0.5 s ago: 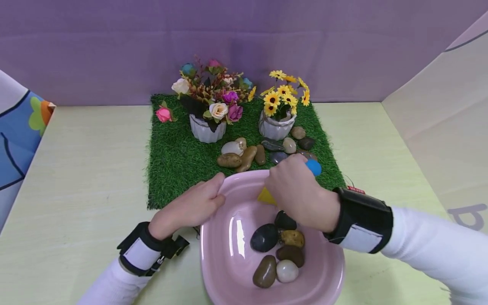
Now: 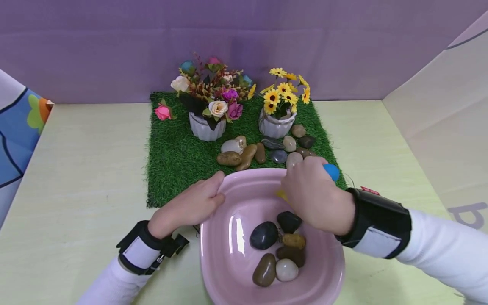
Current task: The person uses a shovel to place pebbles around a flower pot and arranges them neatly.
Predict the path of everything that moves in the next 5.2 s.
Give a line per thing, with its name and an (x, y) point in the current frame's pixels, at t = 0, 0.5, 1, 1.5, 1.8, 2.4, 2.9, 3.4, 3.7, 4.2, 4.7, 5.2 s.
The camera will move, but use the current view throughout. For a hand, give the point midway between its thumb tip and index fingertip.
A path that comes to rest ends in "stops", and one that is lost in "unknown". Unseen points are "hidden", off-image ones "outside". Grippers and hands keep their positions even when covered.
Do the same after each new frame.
yellow toy shovel: (283, 195) (295, 210) (280, 206) (269, 215) (262, 227) (253, 237) (255, 247) (255, 247) (254, 248) (254, 249) (255, 243) (262, 235)
large oval black pebble: (264, 235) (260, 233) (252, 237) (246, 254) (242, 263) (241, 270) (241, 278) (240, 277) (239, 276) (238, 275) (238, 268) (246, 260)
smaller black pebble: (289, 221) (280, 222) (263, 220) (255, 232) (252, 244) (250, 254) (251, 261) (252, 263) (251, 262) (254, 261) (257, 253) (265, 246)
right hand: (299, 186) (308, 197) (295, 189) (284, 192) (272, 203) (264, 213) (271, 231) (275, 234) (273, 235) (269, 240) (272, 233) (278, 226)

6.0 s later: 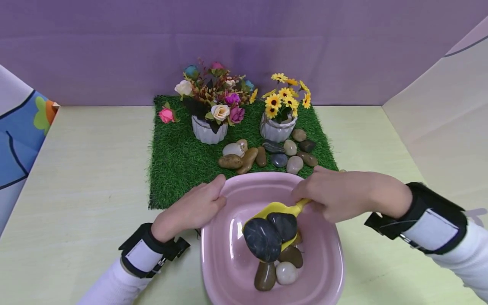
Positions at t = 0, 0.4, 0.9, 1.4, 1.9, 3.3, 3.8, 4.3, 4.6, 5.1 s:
yellow toy shovel: (278, 214) (283, 191) (279, 165) (268, 146) (260, 136) (239, 138) (236, 140) (235, 142) (234, 143) (232, 144)
large oval black pebble: (262, 239) (265, 213) (258, 179) (245, 156) (235, 142) (216, 143) (213, 144) (213, 146) stops
smaller black pebble: (283, 226) (287, 203) (282, 175) (270, 155) (259, 143) (237, 144) (234, 145) (233, 147) stops
right hand: (293, 206) (305, 190) (301, 169) (293, 153) (284, 141) (261, 139) (257, 141) (253, 144) (251, 146) (249, 146)

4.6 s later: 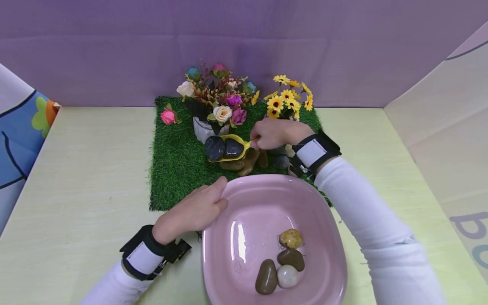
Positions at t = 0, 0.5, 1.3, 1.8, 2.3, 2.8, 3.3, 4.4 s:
yellow toy shovel: (236, 144) (233, 146) (231, 147) (229, 151) (225, 155) (222, 160) (228, 158) (265, 164)
large oval black pebble: (214, 148) (213, 150) (210, 151) (199, 156) stops
smaller black pebble: (233, 148) (231, 150) (227, 149) (216, 149) (214, 152) stops
right hand: (253, 148) (250, 148) (249, 146) (250, 146) (244, 153) (238, 156) (244, 152) (289, 146)

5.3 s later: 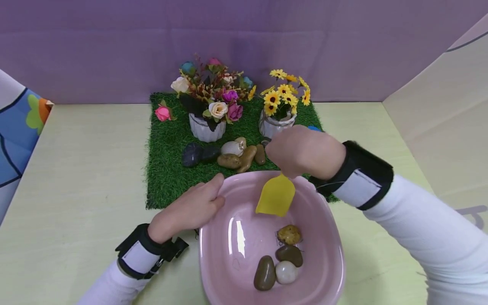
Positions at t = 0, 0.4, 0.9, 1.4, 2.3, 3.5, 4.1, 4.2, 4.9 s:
yellow toy shovel: (276, 195) (281, 197) (277, 202) (286, 215) (289, 231) (277, 249) (278, 250) (278, 250) (272, 253)
speckled yellow pebble: (289, 235) (289, 235) (289, 235) (289, 235) (295, 249) (278, 256) (279, 256) (280, 257) (273, 259)
flat brown pebble: (290, 254) (290, 254) (290, 254) (290, 254) (288, 261) (277, 272) (277, 272) (277, 272) (268, 278)
glossy oblong brown pebble: (265, 273) (265, 273) (265, 273) (265, 273) (265, 273) (246, 273) (246, 272) (246, 272) (242, 270)
round white pebble: (286, 272) (286, 272) (286, 272) (286, 272) (287, 274) (271, 285) (271, 285) (270, 286) (253, 291)
right hand: (283, 169) (278, 172) (274, 177) (274, 184) (281, 199) (282, 220) (286, 223) stops

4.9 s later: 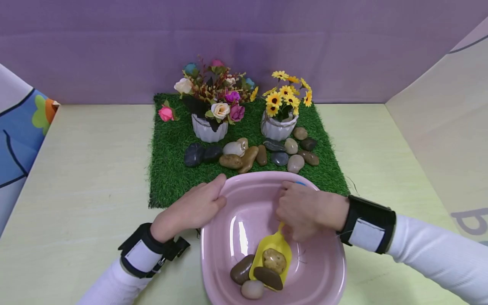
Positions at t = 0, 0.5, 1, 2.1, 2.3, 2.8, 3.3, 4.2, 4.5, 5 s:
yellow toy shovel: (273, 252) (270, 251) (266, 254) (266, 250) (265, 243) (267, 228) (272, 215) (278, 190) (274, 179) (266, 164)
speckled yellow pebble: (274, 259) (271, 257) (267, 259) (268, 254) (267, 248) (269, 233) (275, 220) (280, 193) (276, 181) (266, 166)
flat brown pebble: (268, 278) (263, 276) (259, 278) (258, 274) (256, 267) (258, 250) (262, 236) (266, 203) (260, 189) (250, 173)
glossy oblong brown pebble: (242, 269) (239, 258) stops
round white pebble: (253, 290) (251, 284) (244, 281) stops
right hand: (285, 224) (284, 221) (280, 224) (282, 222) (281, 219) (280, 205) (286, 197) (298, 177) (296, 168) (290, 157)

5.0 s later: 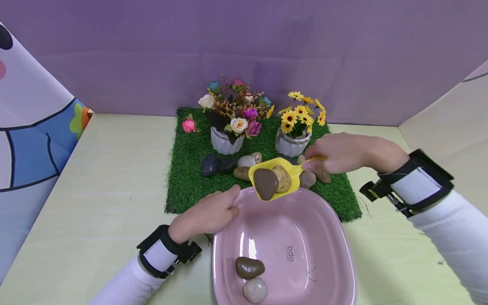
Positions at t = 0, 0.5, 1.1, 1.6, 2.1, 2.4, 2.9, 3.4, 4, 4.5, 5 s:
yellow toy shovel: (280, 176) (272, 165) (253, 155) (236, 154) (222, 154) (217, 155) (213, 157) (213, 157) (211, 157) (212, 156) (216, 157)
speckled yellow pebble: (281, 178) (275, 167) (255, 156) (237, 155) (221, 157) (217, 156) (211, 158) (203, 157) (201, 156) stops
flat brown pebble: (265, 183) (256, 171) (236, 157) (218, 155) (205, 155) (201, 155) (194, 157) (189, 156) stops
right hand: (304, 171) (299, 160) (282, 154) (263, 157) (249, 158) (242, 160) (235, 164) (235, 162) (234, 162) (235, 160) (238, 161)

